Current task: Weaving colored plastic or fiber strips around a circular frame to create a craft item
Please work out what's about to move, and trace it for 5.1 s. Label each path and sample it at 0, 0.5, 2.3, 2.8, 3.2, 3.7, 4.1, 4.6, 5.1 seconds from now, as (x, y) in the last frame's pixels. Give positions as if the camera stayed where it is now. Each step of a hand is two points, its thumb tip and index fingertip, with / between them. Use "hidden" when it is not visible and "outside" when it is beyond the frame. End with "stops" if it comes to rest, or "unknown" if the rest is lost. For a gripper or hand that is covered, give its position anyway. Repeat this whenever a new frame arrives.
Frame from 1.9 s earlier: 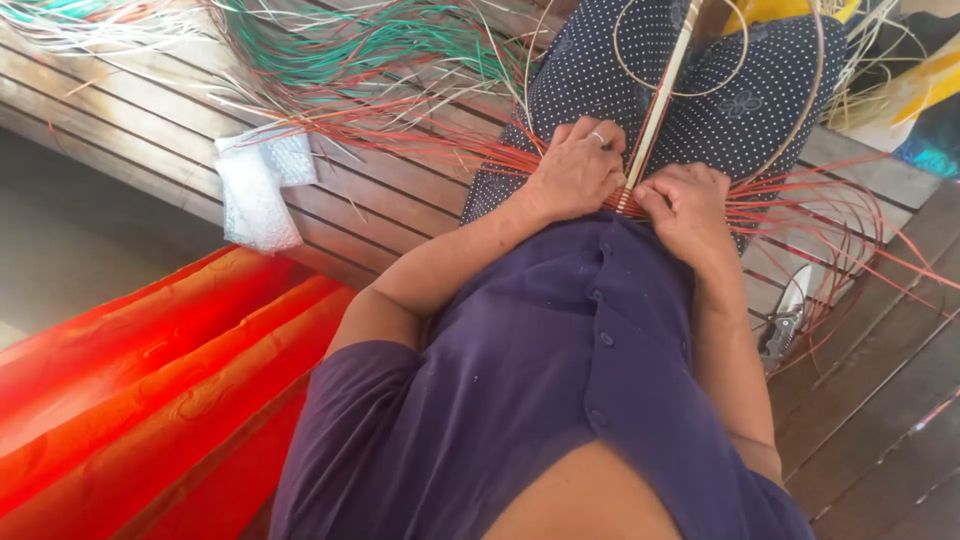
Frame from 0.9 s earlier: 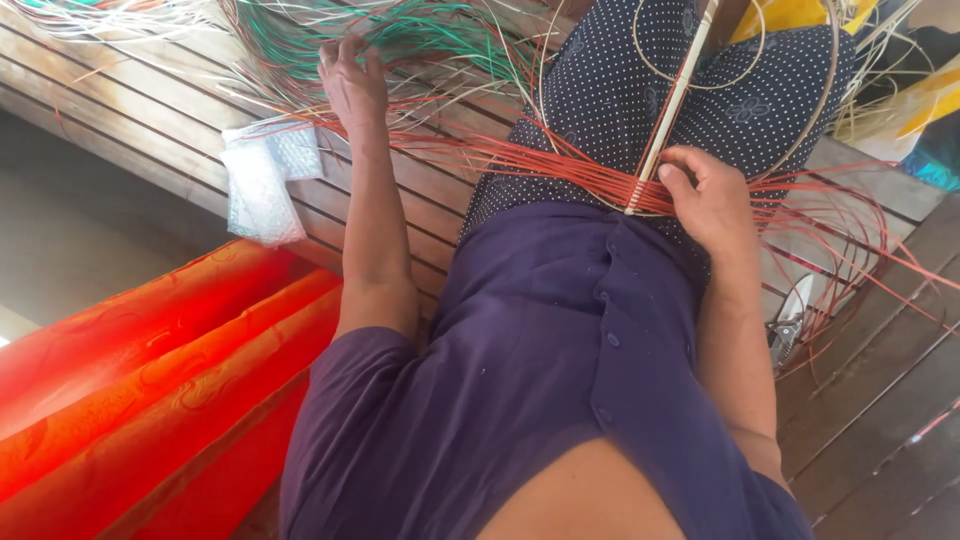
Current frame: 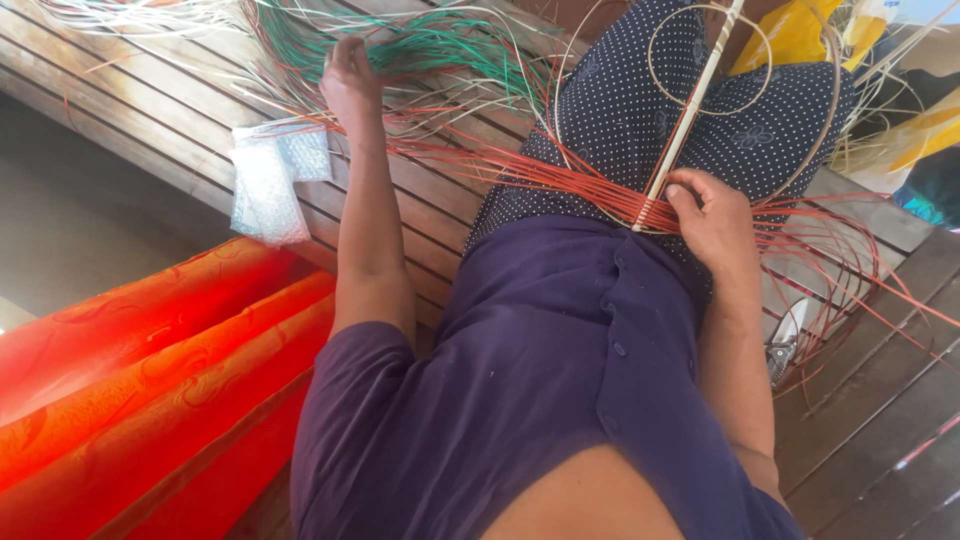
circular weaving frame with central stick and red strips: (672, 150) (671, 150) (714, 158) (738, 165) (728, 163) (710, 159) (711, 161) (693, 158) (695, 157)
long thin red strip: hidden hidden (750, 180) (879, 210) (800, 223) (776, 181) (733, 167) (708, 172) (702, 166)
left hand: (356, 45)/(363, 41) (379, 45)/(385, 38) (673, 139)/(680, 132) (724, 158)/(752, 149) (732, 200)/(746, 191) (607, 96)/(602, 93) (698, 145)/(686, 170) (691, 170)/(684, 132) (684, 181)/(693, 173)
right hand: (675, 190)/(665, 178) (677, 191)/(666, 178) (948, 293)/(847, 268) outside (850, 255)/(846, 268) outside (791, 191)/(795, 154) (744, 167)/(733, 177) (719, 171)/(711, 177)

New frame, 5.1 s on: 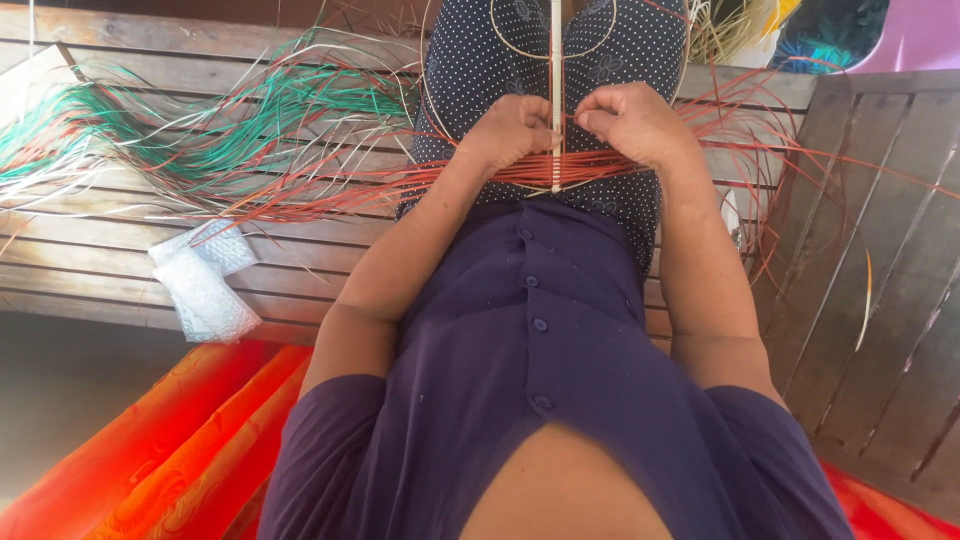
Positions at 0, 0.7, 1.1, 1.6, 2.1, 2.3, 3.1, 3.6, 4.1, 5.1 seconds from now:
circular weaving frame with central stick and red strips: (557, 114) (543, 120) (543, 122) (539, 127) (531, 127) (530, 125) (529, 125) stops
long thin red strip: (567, 120) (543, 135) (542, 139) (539, 142) (514, 146) (511, 149) (512, 161) (513, 167) (528, 174) (531, 177)
left hand: (559, 140)/(564, 128) (537, 157)/(530, 133) (541, 154)/(531, 136) (518, 139)/(514, 138) (156, 150)/(119, 145) (107, 203)/(109, 186) (444, 150)/(445, 167) (402, 138)/(407, 95) (517, 167)/(513, 176) (527, 177)/(515, 177)
right hand: (582, 119)/(580, 127) (556, 136)/(553, 145) (544, 134)/(550, 146) (560, 152)/(549, 159) (561, 151)/(552, 160) (554, 153)/(546, 162) (552, 160)/(544, 169) (548, 167)/(538, 171) (549, 175)/(538, 178) (561, 174)/(560, 176)

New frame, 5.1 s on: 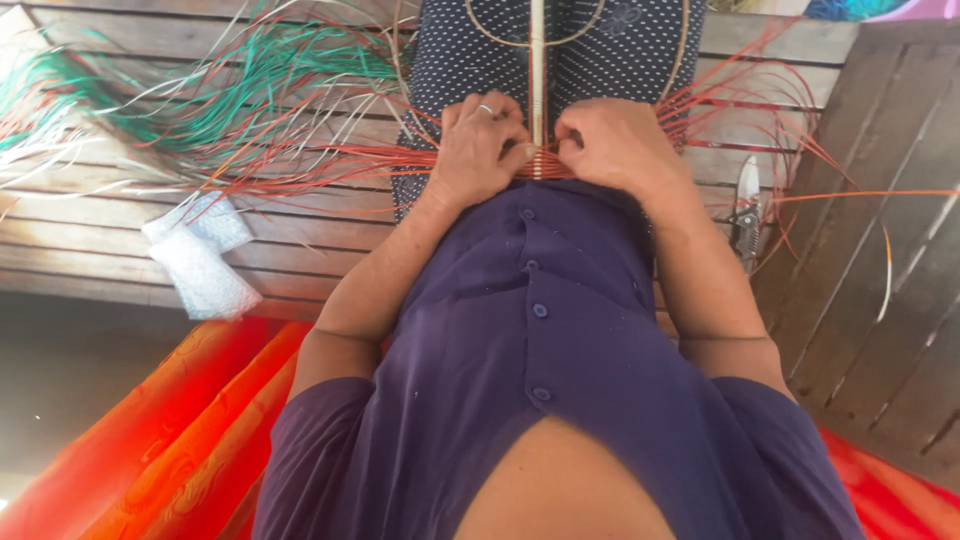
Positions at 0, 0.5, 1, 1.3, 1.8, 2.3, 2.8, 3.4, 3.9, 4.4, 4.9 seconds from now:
circular weaving frame with central stick and red strips: (537, 99) (538, 97) (543, 91) (537, 93) (541, 92) (534, 92) (538, 85) (534, 89) (513, 111) (513, 111) (523, 100)
left hand: (536, 148)/(523, 149) (538, 135)/(522, 143) (543, 135)/(530, 142) (536, 137)/(526, 138) (536, 145)/(516, 143) (510, 123)/(498, 114) (222, 120)/(222, 109) (225, 83)/(234, 78) (235, 82)/(243, 72) (279, 82)/(287, 72) (288, 86)/(296, 78)
right hand: (572, 144)/(571, 147) (903, 119)/(900, 109) (844, 137)/(835, 100) (562, 126)/(567, 129) (544, 149)/(559, 158) (549, 142)/(571, 160) (548, 140)/(571, 161) (553, 140)/(551, 132) (723, 538)/(645, 487) (584, 208)/(583, 214) (572, 106)/(538, 107)

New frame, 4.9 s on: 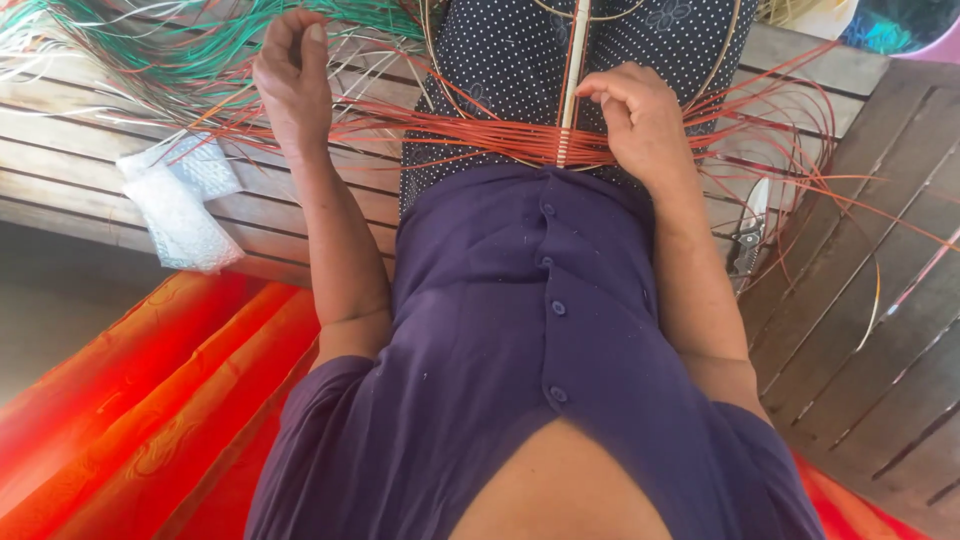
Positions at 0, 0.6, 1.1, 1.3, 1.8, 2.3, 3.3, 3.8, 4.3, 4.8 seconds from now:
circular weaving frame with central stick and red strips: (571, 87) (570, 76) (572, 69) (572, 70) (577, 69) (575, 68) (584, 55) stops
left hand: (312, 30)/(321, 23) (261, 51)/(268, 43) (282, 74)/(289, 71) (274, 63)/(274, 59) (259, 79)/(250, 66) (197, 103)/(202, 88) outside outside (254, 3)/outside (225, 7)/outside
right hand: (614, 100)/(579, 96) (603, 92)/(580, 91) (595, 94)/(583, 86) (595, 93)/(583, 85) stops

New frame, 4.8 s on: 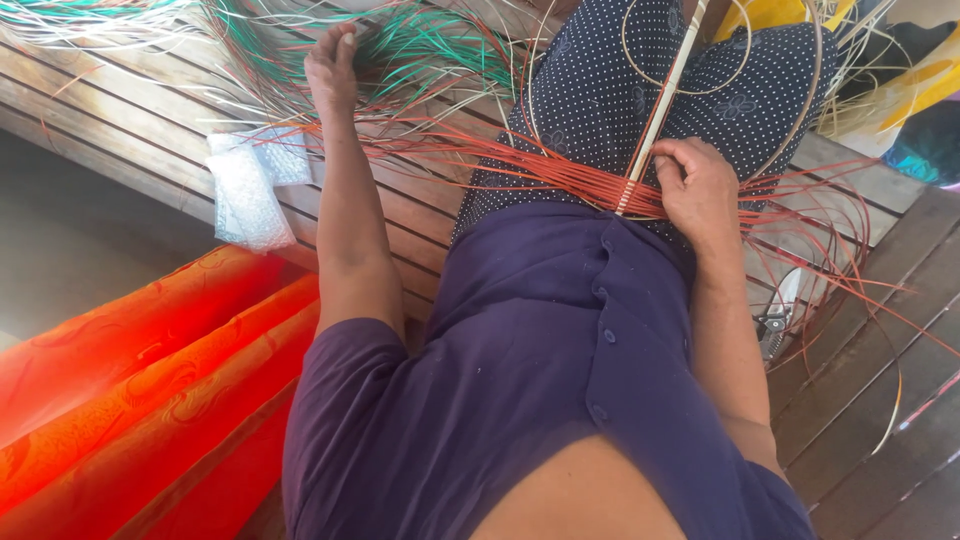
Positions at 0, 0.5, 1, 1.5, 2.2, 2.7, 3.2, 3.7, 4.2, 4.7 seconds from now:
circular weaving frame with central stick and red strips: (653, 133) (652, 132) (652, 135) (654, 132) (655, 131) (654, 132) (673, 122) (673, 122) (668, 153) (661, 145)
long thin red strip: hidden hidden hidden hidden hidden (331, 87) (557, 84) (686, 120) (772, 75) (700, 5)
left hand: (349, 34)/(357, 28) (394, 40)/(380, 12) (352, 28)/(361, 22) (355, 19)/(360, 10) (349, 31)/(350, 30) (423, 70)/(427, 67) (699, 146)/(708, 132) (675, 149)/(684, 123) (656, 224)/(665, 207) (651, 217)/(657, 203)
right hand: (661, 160)/(648, 153) (660, 159)/(649, 153) (661, 160)/(650, 152) (663, 159)/(651, 152) (663, 159)/(652, 151) (671, 158)/(660, 149) (703, 163)/(697, 121) (719, 152)/(683, 160) (855, 115)/(804, 120) outside

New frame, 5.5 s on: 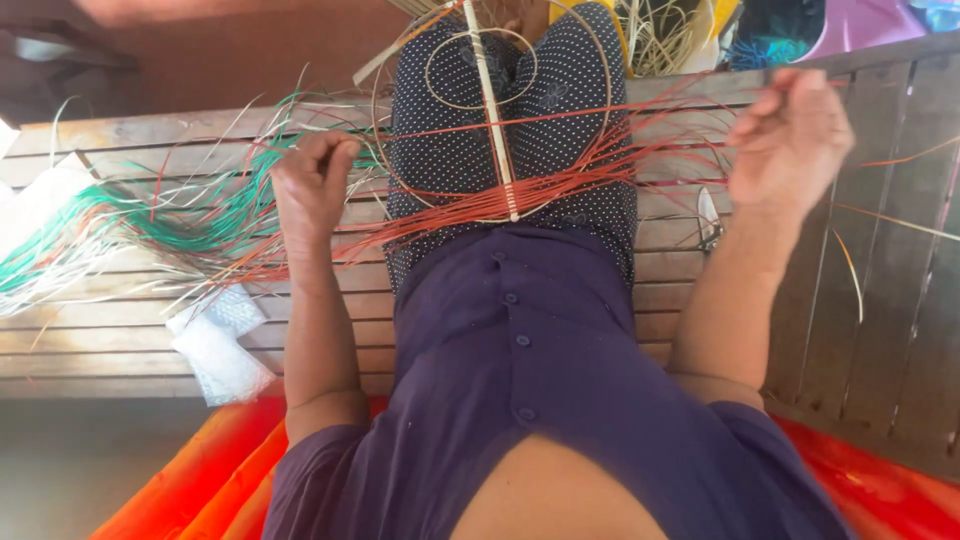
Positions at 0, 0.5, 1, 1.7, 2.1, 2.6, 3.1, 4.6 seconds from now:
long thin red strip: (533, 118) (513, 143) (473, 225) (512, 162) (507, 157) (505, 165) (498, 169) (499, 185)
left hand: (353, 141)/(353, 146) (117, 213)/(132, 210) (84, 241)/(41, 247) (488, 161)/(481, 166) (488, 158)/(487, 156) (489, 166)/(485, 164) (491, 169)/(485, 168) (496, 184)/(477, 183)

